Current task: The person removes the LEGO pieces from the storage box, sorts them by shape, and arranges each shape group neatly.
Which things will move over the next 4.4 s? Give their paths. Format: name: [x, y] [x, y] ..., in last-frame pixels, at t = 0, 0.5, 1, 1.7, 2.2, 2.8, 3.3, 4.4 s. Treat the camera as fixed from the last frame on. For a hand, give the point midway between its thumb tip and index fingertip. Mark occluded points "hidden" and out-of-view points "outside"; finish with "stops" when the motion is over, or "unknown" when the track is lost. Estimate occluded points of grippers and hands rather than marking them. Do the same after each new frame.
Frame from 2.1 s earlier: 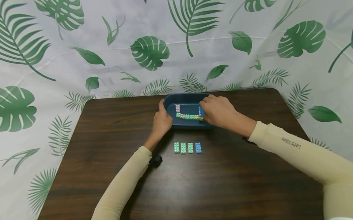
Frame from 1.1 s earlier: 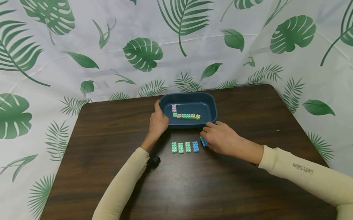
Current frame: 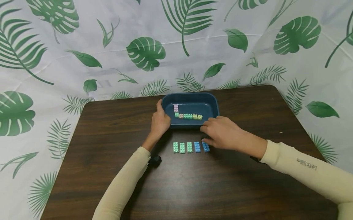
pink 2x4 LEGO brick: [176, 108] [176, 108] [176, 108] [176, 108] [176, 108] [175, 108] [177, 109] [205, 124]
right hand: [205, 137] [195, 113] [188, 101] [181, 106] [179, 108] [179, 110] [182, 109] [210, 126]

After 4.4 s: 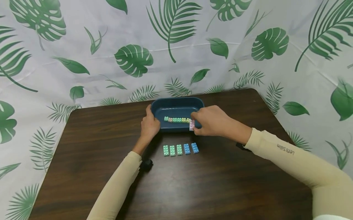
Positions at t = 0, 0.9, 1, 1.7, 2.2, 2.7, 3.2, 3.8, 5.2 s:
pink 2x4 LEGO brick: [192, 125] [203, 146] stops
pale yellow 2x2 LEGO brick: [189, 120] [189, 120] [189, 120] [189, 120] [189, 120] [189, 120] [187, 121] [187, 120] [172, 144]
right hand: [197, 126] [208, 145] [208, 146] [204, 137] [196, 114] [189, 114] [190, 120] [190, 121] [177, 145]

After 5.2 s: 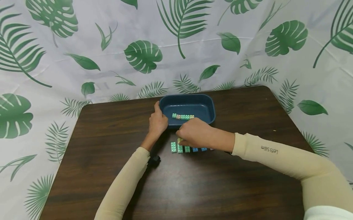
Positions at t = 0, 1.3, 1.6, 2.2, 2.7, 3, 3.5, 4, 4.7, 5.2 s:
pale yellow 2x2 LEGO brick: [180, 141] [173, 161] stops
pale yellow 2x2 LEGO brick: [192, 117] [192, 117] [192, 117] [192, 117] [192, 117] [191, 118] [192, 117] [190, 116] [185, 150] [183, 159]
right hand: [185, 143] [176, 162] [176, 150] [182, 117] [191, 116] [194, 118] [194, 117] [192, 118] [187, 151] [186, 161]

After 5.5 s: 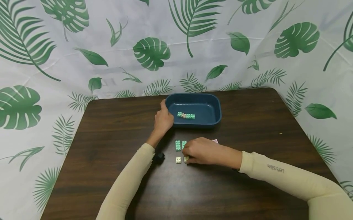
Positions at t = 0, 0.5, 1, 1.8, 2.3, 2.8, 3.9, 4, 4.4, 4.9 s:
mint green 2x2 LEGO brick: [192, 116] [192, 116] [192, 116] [192, 116] [192, 117] [193, 117] [193, 135] [193, 140] [194, 155] [194, 158]
right hand: [189, 161] [190, 161] [193, 144] [198, 117] [195, 118] [195, 118] [197, 137] [196, 142] [197, 157] [199, 160]

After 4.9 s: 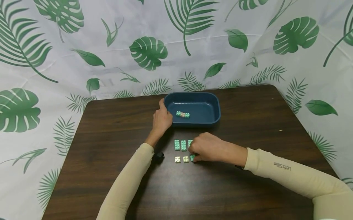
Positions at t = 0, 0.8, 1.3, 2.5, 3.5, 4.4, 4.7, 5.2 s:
peach 2x2 LEGO brick: [183, 114] [183, 114] [183, 114] [182, 114] [189, 115] [199, 151] [199, 155] [200, 158]
right hand: [198, 160] [195, 156] [186, 130] [184, 116] [191, 117] [203, 152] [202, 156] [202, 158]

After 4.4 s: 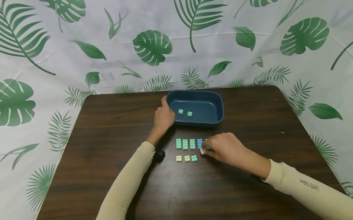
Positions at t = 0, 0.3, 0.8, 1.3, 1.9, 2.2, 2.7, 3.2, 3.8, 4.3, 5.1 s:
mint green 2x2 LEGO brick: [190, 114] [190, 114] [190, 114] [190, 114] [190, 114] [190, 114] [190, 114] [192, 113] [200, 117] [209, 136] [215, 153]
right hand: [207, 153] [205, 157] [205, 159] [205, 153] [197, 115] [194, 115] [191, 115] [195, 115] [202, 119] [213, 137] [218, 154]

